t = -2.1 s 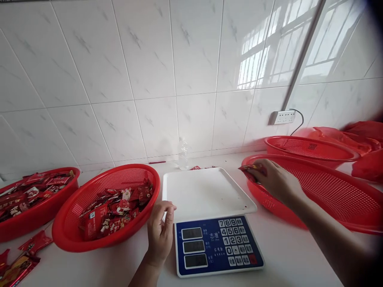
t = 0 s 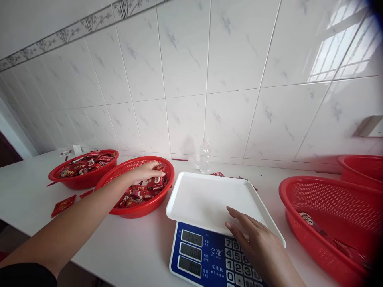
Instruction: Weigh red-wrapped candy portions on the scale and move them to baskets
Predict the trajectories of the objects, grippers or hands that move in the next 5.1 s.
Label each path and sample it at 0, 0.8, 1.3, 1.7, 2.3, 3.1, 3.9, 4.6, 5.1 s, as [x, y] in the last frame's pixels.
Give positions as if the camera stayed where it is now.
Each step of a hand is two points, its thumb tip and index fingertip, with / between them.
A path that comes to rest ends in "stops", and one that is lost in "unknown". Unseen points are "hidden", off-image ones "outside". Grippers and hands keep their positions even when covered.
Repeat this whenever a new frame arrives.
bunch of small red candy packets: [159, 168] [225, 206] [223, 205] [218, 204] stops
large red candy packet with wedding couple print: hidden hidden hidden hidden hidden [153, 170] [193, 191] [201, 200] [201, 200]
left hand: [165, 175]/[163, 172] [222, 211]/[215, 185] [224, 215]/[215, 189] [210, 198]/[211, 187] [162, 182]/[164, 178] [150, 170]/[154, 164] [216, 209]/[212, 191] [163, 186]/[165, 185] unknown
right hand: [229, 222]/[225, 209] [233, 218]/[229, 207] [229, 221]/[224, 209] [235, 218]/[230, 207] [236, 218]/[232, 210] [236, 218]/[232, 210] [236, 217]/[231, 209] [229, 223]/[225, 210] [230, 222]/[225, 211]

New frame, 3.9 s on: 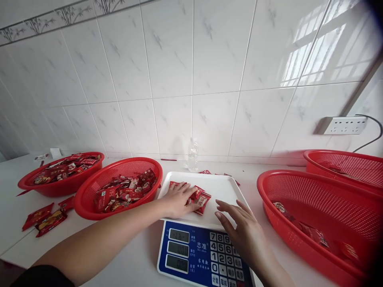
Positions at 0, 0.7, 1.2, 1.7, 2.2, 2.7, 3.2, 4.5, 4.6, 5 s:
large red candy packet with wedding couple print: [181, 190] [189, 198] [189, 198] [189, 198] [189, 198] [189, 198] [189, 198] [189, 198] [189, 198] [193, 203]
handful of red and white candies: hidden hidden hidden hidden [135, 177] [142, 161] [175, 191] [186, 197] [189, 201] [172, 197]
left hand: [202, 206]/[199, 189] [151, 187]/[153, 186] unknown
right hand: [219, 211]/[215, 205] [213, 217]/[210, 206] [214, 217]/[210, 207] [214, 216]/[210, 206] [213, 217]/[210, 206] [214, 216]/[210, 206] [215, 215]/[210, 207] [218, 212]/[214, 204] stops

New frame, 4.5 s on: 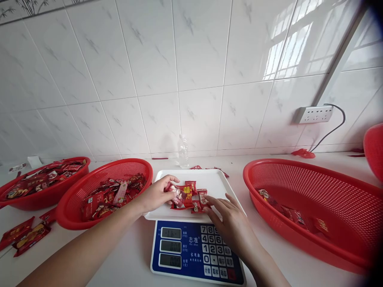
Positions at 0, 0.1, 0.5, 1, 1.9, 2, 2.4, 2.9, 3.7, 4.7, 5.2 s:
bunch of small red candy packets: [199, 199] [199, 199] [199, 199] [200, 201] hidden hidden hidden hidden [198, 190] stops
large red candy packet with wedding couple print: [184, 196] [184, 196] [185, 199] [188, 200] [197, 196] [197, 197] [197, 198] [194, 200] [191, 204] stops
handful of red and white candies: [175, 195] [179, 198] [162, 197] [163, 194] [184, 200] [182, 198] [180, 198] [182, 196] [174, 200] stops
left hand: [178, 194]/[179, 185] [183, 198]/[184, 189] [194, 211]/[193, 187] [190, 216]/[195, 185] [197, 209]/[190, 179] [194, 207]/[188, 178] [185, 198]/[182, 183] [196, 200]/[190, 181] [174, 184]/[170, 171] unknown
right hand: [207, 206]/[203, 198] [207, 206]/[203, 199] [208, 206]/[203, 199] [209, 206]/[203, 198] [202, 212]/[197, 200] [200, 215]/[195, 201] [203, 212]/[199, 206] [202, 217]/[196, 203] [212, 205]/[208, 201] [209, 207]/[206, 202] [209, 207]/[207, 202]

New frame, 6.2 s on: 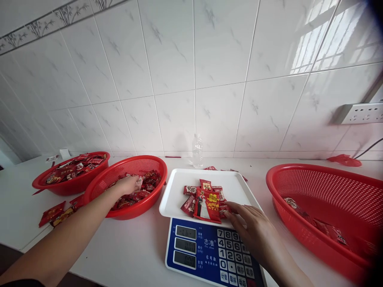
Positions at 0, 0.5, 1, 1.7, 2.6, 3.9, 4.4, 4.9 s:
large red candy packet with wedding couple print: [208, 205] [208, 205] [208, 205] [208, 205] [208, 205] [203, 206] [211, 209] [215, 211]
red sachet with white label: hidden hidden [152, 182] [196, 205] [165, 180] [170, 184] stops
right hand: [227, 211]/[224, 205] [227, 211]/[223, 205] [227, 210]/[224, 205] [234, 212]/[228, 208] [226, 213]/[221, 210] [192, 211]/[188, 196] [192, 211]/[188, 196] [200, 211]/[196, 188]

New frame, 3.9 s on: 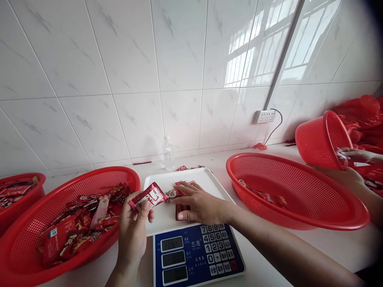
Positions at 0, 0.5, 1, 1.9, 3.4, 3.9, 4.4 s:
large red candy packet with wedding couple print: [186, 210] [192, 210] [196, 210] [200, 204] [193, 179] [204, 185] [199, 190]
red sachet with white label: [149, 198] [151, 198] [151, 198] [152, 197] [149, 197] [192, 164] [185, 170]
left hand: [149, 200]/[144, 193] [150, 199]/[145, 193] [151, 199]/[147, 193] [153, 199]/[149, 194] [147, 213]/[155, 203] [199, 185]/[200, 176] [190, 190]/[190, 179]
right hand: [177, 221]/[169, 204] [175, 220]/[168, 205] [185, 217]/[175, 193] [196, 221]/[184, 208] [207, 166]/[196, 171] [221, 184]/[204, 180] [210, 180]/[206, 191]

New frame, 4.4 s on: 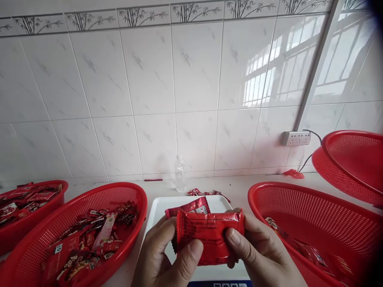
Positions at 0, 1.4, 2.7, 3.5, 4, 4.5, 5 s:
large red candy packet with wedding couple print: [209, 236] [202, 225] [206, 241] [209, 233] [210, 234] [209, 234] [203, 228]
red sachet with white label: [193, 208] hidden [169, 192] [178, 215] [178, 216] hidden hidden
left hand: [197, 239]/[198, 220] [211, 238]/[219, 235] [189, 231]/[163, 189] [210, 237]/[217, 221] [207, 235]/[215, 225] [221, 251]/[227, 232] [213, 242]/[220, 225]
right hand: [223, 230]/[218, 242] [220, 238]/[203, 243] [247, 233]/[221, 210] [219, 237]/[210, 244] [217, 253]/[206, 252] [215, 247]/[198, 246] [215, 246]/[210, 259]

